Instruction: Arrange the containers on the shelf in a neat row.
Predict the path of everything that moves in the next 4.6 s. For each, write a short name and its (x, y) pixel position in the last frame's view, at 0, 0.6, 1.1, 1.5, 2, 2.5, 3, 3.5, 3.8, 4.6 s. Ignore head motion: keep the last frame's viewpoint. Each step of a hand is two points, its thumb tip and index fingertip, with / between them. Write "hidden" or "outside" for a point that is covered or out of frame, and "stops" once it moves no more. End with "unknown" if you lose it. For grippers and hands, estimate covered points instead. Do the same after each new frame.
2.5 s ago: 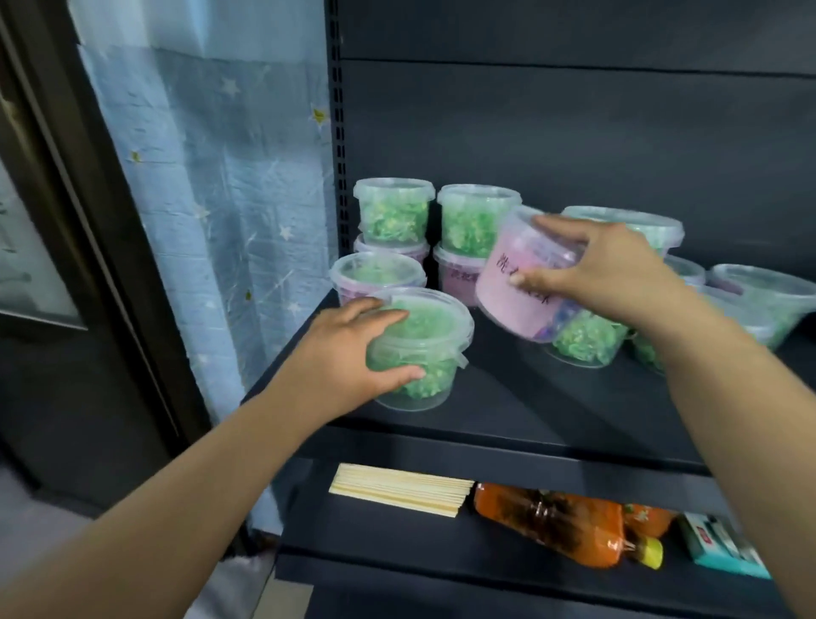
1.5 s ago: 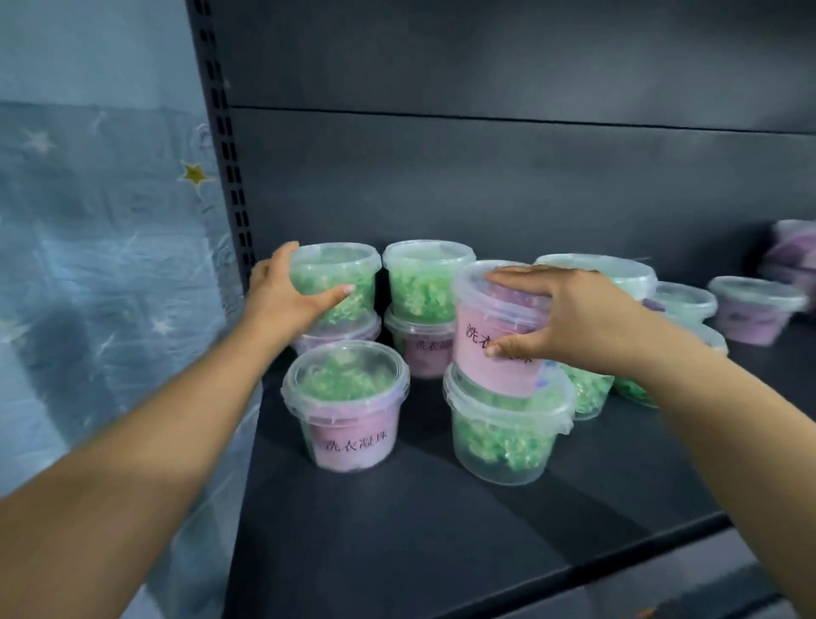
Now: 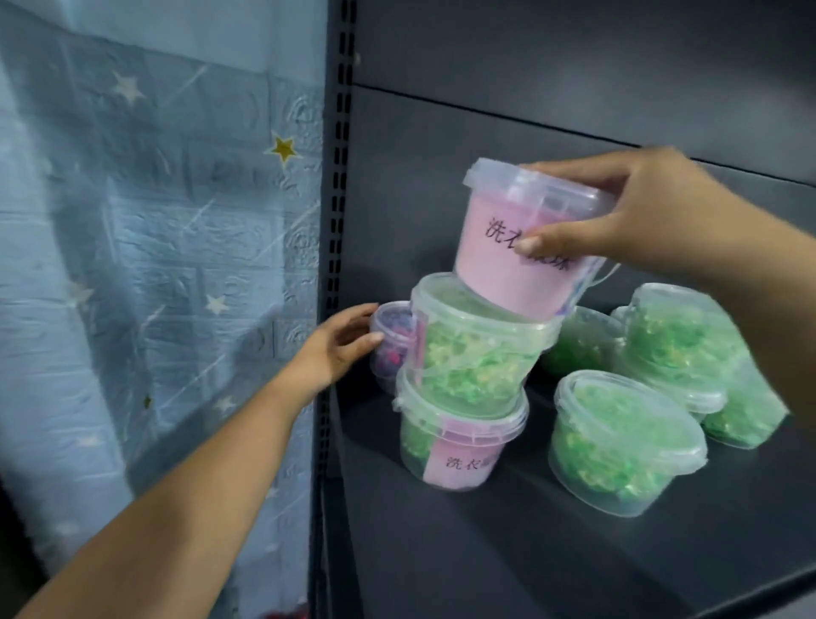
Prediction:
tub of purple laundry pods: (529, 243) (474, 243) (496, 223) outside outside outside outside outside outside outside
tub of purple laundry pods: (396, 342) (377, 349) (334, 303) (557, 169) outside outside outside outside outside outside
left hand: (377, 334)/(379, 298) (384, 343)/(359, 312) (342, 310)/(301, 266) (538, 168)/(336, 26) outside outside/(728, 402) outside/(724, 417) outside outside outside
right hand: (509, 253)/(507, 171) (479, 264)/(457, 187) (489, 240)/(495, 165) outside outside outside outside outside outside outside

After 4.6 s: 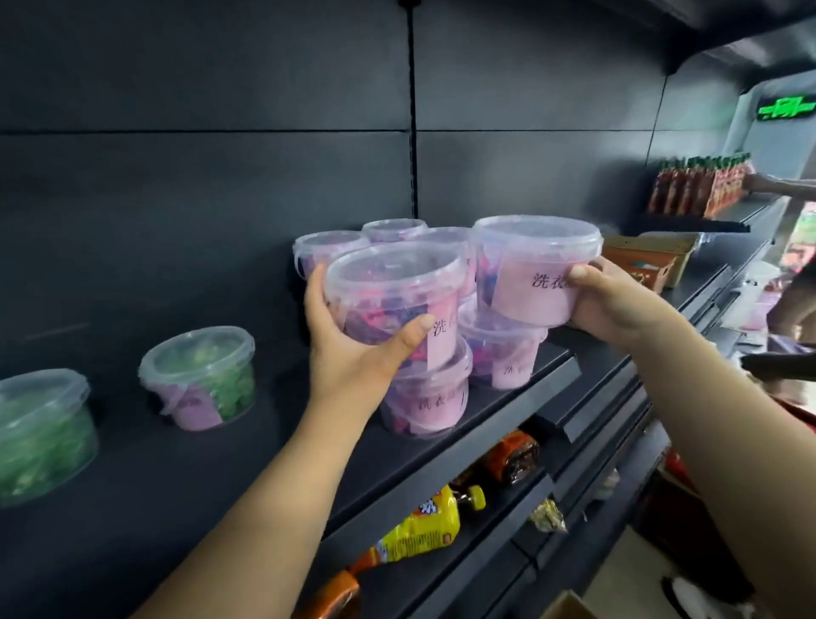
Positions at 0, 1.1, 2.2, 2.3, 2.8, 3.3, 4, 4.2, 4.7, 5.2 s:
tub of purple laundry pods: (534, 269) (503, 283) hidden hidden hidden hidden hidden hidden hidden hidden
tub of purple laundry pods: (396, 306) (436, 311) (264, 426) (264, 426) hidden hidden hidden hidden hidden hidden
left hand: (432, 323)/(333, 252) (450, 360)/(382, 302) unknown
right hand: (565, 275)/(518, 250) (533, 298)/(491, 282) outside outside unknown

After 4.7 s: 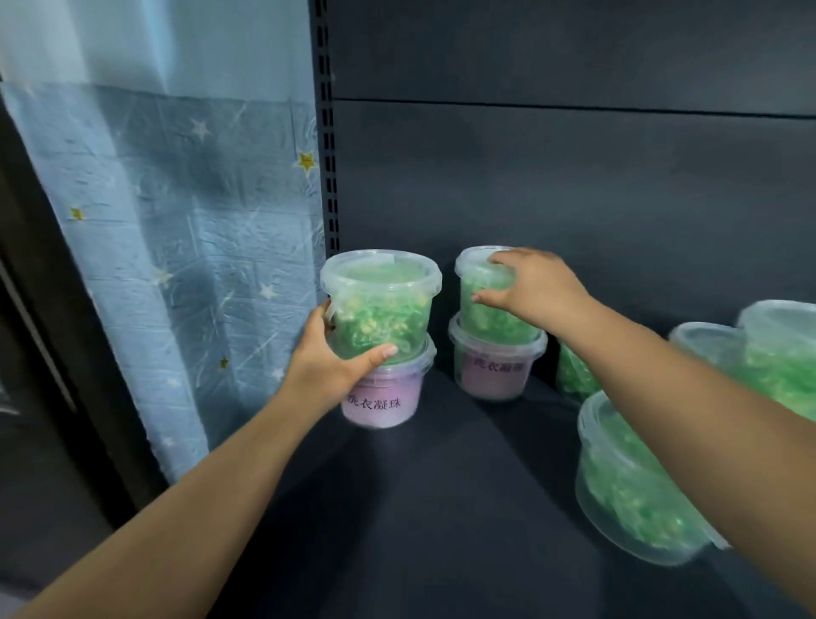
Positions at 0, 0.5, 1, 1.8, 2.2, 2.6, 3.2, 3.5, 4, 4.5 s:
tub of green laundry pods: (380, 304) (376, 281) (320, 429) (321, 444) (321, 444) (321, 444) (321, 446) (311, 444) (293, 436) (298, 459)
tub of green laundry pods: (385, 387) (369, 353) (369, 353) (369, 353) (374, 336) (374, 335) (357, 343) stops
tub of green laundry pods: (498, 295) (503, 291) (472, 412) (489, 464) (489, 464) (489, 464) (492, 464) (486, 470) (447, 481) (453, 487)
tub of green laundry pods: (495, 364) (495, 364) (495, 364) (495, 364) (489, 349) (473, 348) (459, 356) stops
left hand: (393, 346)/(345, 298) (397, 307)/(344, 266) (307, 516)/(308, 394) (386, 306)/(396, 285) (391, 352)/(414, 314) (385, 341)/(408, 304) (336, 411)/(374, 396) (297, 402)/(306, 407) (254, 397)/(286, 372) (280, 545)/(309, 421)
right hand: (465, 291)/(485, 249) (474, 280)/(494, 240) (438, 428)/(459, 358) (459, 294)/(477, 282) (455, 343)/(480, 311) (434, 338)/(463, 306) (431, 431)/(422, 410) (429, 387)/(480, 423) (418, 453)/(444, 424) (386, 545)/(453, 411)

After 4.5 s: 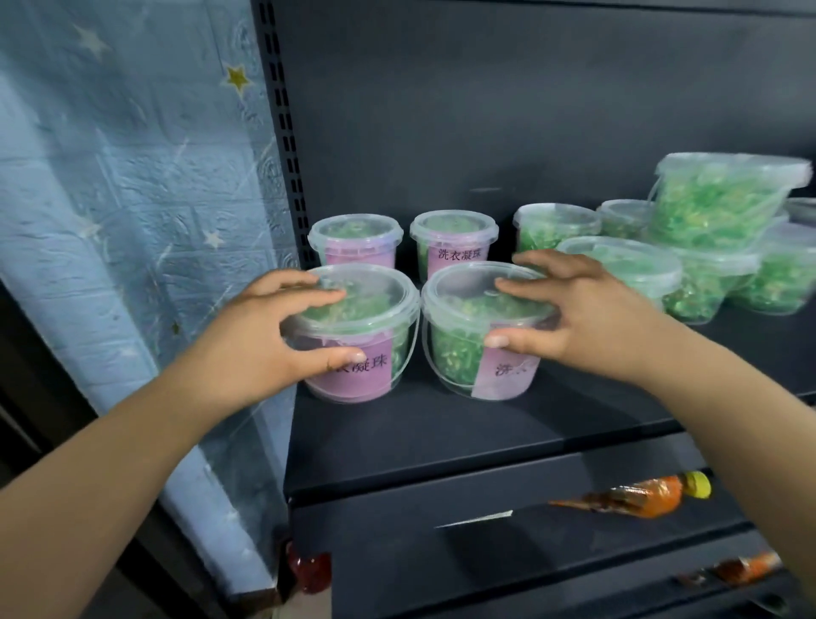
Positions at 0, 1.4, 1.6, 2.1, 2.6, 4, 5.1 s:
tub of green laundry pods: (625, 274) (625, 274) (625, 274) (625, 274) (625, 274) (587, 272) (397, 297)
tub of green laundry pods: (353, 332) (319, 169) (346, 181) (349, 194) stops
tub of green laundry pods: (486, 329) (458, 158) (453, 169) (453, 187) stops
tub of green laundry pods: (726, 200) (726, 200) (726, 200) (726, 200) (726, 200) (714, 197) (536, 284)
left hand: (377, 382)/(360, 291) (328, 178)/(306, 120) (352, 187)/(329, 140) (380, 205)/(285, 149) (387, 217)/(319, 189) (649, 276)/(593, 248) (436, 300)/(397, 278)
right hand: (477, 343)/(473, 269) (461, 148)/(462, 107) (455, 163)/(456, 131) (452, 194)/(459, 133) (454, 191)/(463, 153) (708, 200)/(723, 154) (527, 327)/(512, 248)

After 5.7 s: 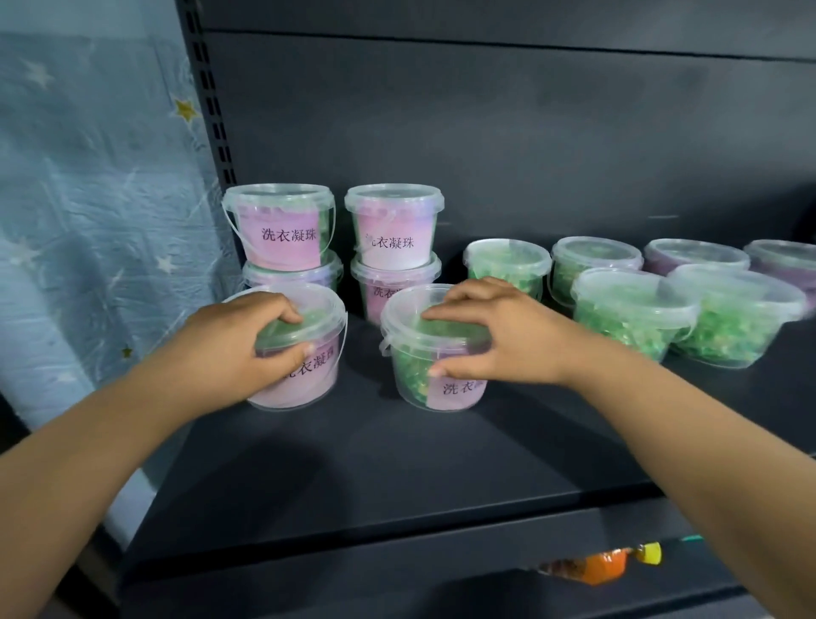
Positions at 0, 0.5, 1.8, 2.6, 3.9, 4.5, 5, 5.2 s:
tub of green laundry pods: (439, 346) (399, 334) (394, 332) (405, 333) stops
tub of green laundry pods: (630, 315) (630, 315) (630, 315) (629, 322) (616, 333) (610, 339) (604, 338) (624, 344)
tub of green laundry pods: (733, 315) (733, 315) (733, 315) (735, 312) (759, 332) (768, 332) (764, 334) (770, 348)
left hand: (328, 355)/(304, 317) (314, 356)/(290, 319) (289, 357)/(295, 315) (705, 329)/(659, 276) (714, 287)/(668, 310) (669, 359)/(626, 288) (660, 382)/(628, 305) (671, 399)/(635, 288)
right hand: (426, 366)/(408, 297) (403, 361)/(397, 286) (388, 364)/(406, 302) (729, 332)/(728, 291) (744, 333)/(730, 291) (747, 347)/(766, 292) (744, 358)/(776, 285) (757, 377)/(803, 300)

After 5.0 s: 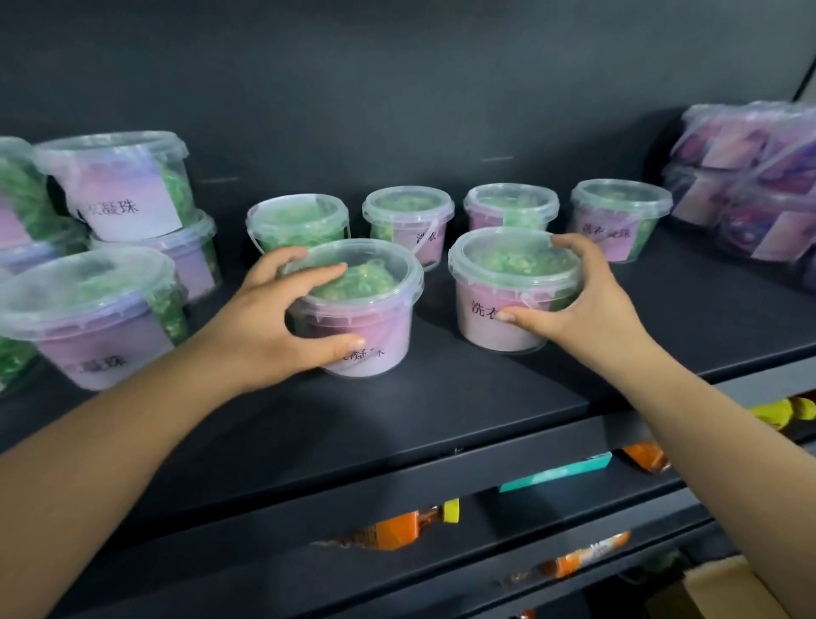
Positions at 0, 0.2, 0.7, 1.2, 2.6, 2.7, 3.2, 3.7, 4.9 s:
tub of green laundry pods: (97, 318) (97, 318) (97, 318) (97, 318) (97, 318) (97, 318) (97, 318) (89, 350) (104, 347)
tub of green laundry pods: (354, 306) (343, 317) (187, 209) outside outside outside outside outside outside
tub of green laundry pods: (513, 288) (503, 306) (390, 241) (14, 190) (39, 222) (23, 222) (8, 232) (23, 235) (78, 232)
left hand: (373, 356)/(361, 268) (339, 381)/(337, 249) (179, 254)/(164, 125) outside outside outside outside outside outside
right hand: (497, 316)/(540, 231) (500, 337)/(546, 248) (372, 293)/(487, 150) (15, 238)/(123, 89) outside/(117, 131) outside/(88, 139) outside/(56, 172) outside/(78, 175) (167, 268)/(205, 198)

